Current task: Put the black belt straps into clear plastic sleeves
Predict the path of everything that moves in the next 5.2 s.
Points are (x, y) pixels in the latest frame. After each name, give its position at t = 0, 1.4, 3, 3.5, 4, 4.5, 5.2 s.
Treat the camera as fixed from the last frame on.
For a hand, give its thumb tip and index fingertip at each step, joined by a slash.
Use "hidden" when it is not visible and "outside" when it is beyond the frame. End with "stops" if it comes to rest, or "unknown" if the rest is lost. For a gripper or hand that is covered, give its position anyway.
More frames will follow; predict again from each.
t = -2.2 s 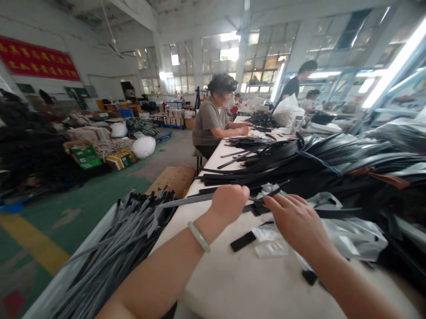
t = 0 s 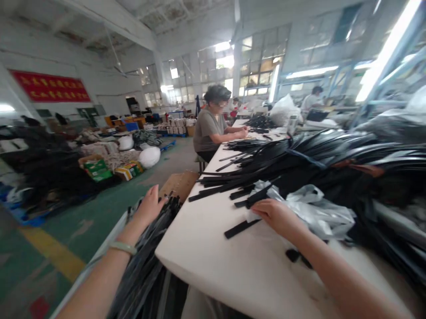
black belt strap: hidden hidden (280, 184) (280, 184) (276, 180) (280, 173) (277, 172)
clear plastic sleeve: (257, 215) (253, 189) (245, 235) (266, 241) (224, 216) (225, 207) (226, 219)
left hand: (168, 200)/(164, 190) (224, 179)/(230, 179) unknown
right hand: (257, 209)/(251, 212) (265, 194)/(268, 202) (237, 234)/(239, 236) (278, 233)/(272, 235) (258, 196)/(252, 195) (258, 190)/(253, 190) (257, 195)/(252, 196)

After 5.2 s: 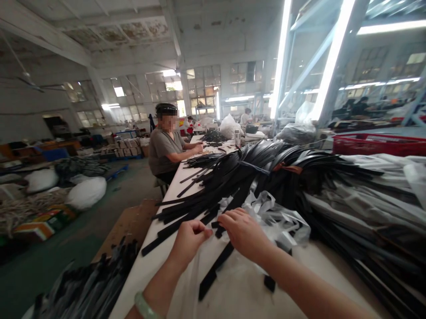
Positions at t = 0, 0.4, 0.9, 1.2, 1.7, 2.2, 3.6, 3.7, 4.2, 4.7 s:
black belt strap: (238, 197) (239, 198) (243, 199) (247, 207) (232, 234) (235, 234) (231, 254) (222, 272) (213, 287) outside
clear plastic sleeve: (194, 279) (197, 283) (198, 291) (197, 303) (203, 286) (206, 286) (208, 296) (205, 295) (200, 297) outside
left hand: (213, 230)/(208, 235) (224, 237)/(222, 247) (228, 241)/(225, 253) (233, 243)/(229, 252) (228, 234)/(226, 243) (228, 233)/(226, 243) (228, 232)/(225, 241) (224, 228)/(222, 237) (221, 226)/(219, 239) outside
right hand: (225, 224)/(220, 227) (225, 236)/(219, 232) (225, 234)/(231, 238) (227, 230)/(235, 237) (229, 224)/(232, 231) (233, 223)/(234, 227) (233, 205)/(233, 215) (222, 218)/(226, 228) (218, 224)/(223, 232) (213, 249)/(209, 245)

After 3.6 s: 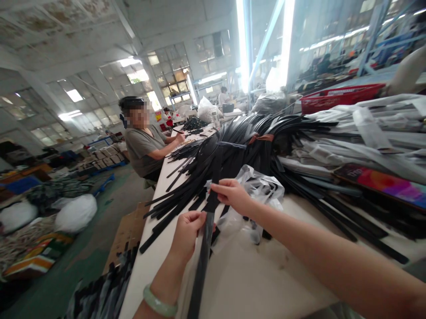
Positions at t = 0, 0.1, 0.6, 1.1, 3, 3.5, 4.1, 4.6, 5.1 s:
black belt strap: (208, 230) (202, 248) (197, 261) outside hidden hidden hidden hidden hidden
clear plastic sleeve: (201, 270) (198, 270) (195, 274) outside hidden hidden hidden hidden hidden
clear plastic sleeve: hidden hidden hidden hidden (223, 167) (199, 197) (164, 241) (209, 220) (198, 250)
left hand: (210, 212)/(211, 220) (207, 210)/(208, 218) (204, 208)/(206, 220) outside (200, 159)/(191, 164) unknown
right hand: (211, 187)/(214, 196) (203, 201)/(209, 209) (200, 208)/(208, 213) (198, 231)/(197, 228) (206, 260)/(194, 238) (207, 257)/(196, 236) (197, 245)/(187, 214) (212, 230)/(213, 238) (208, 307)/(210, 297)

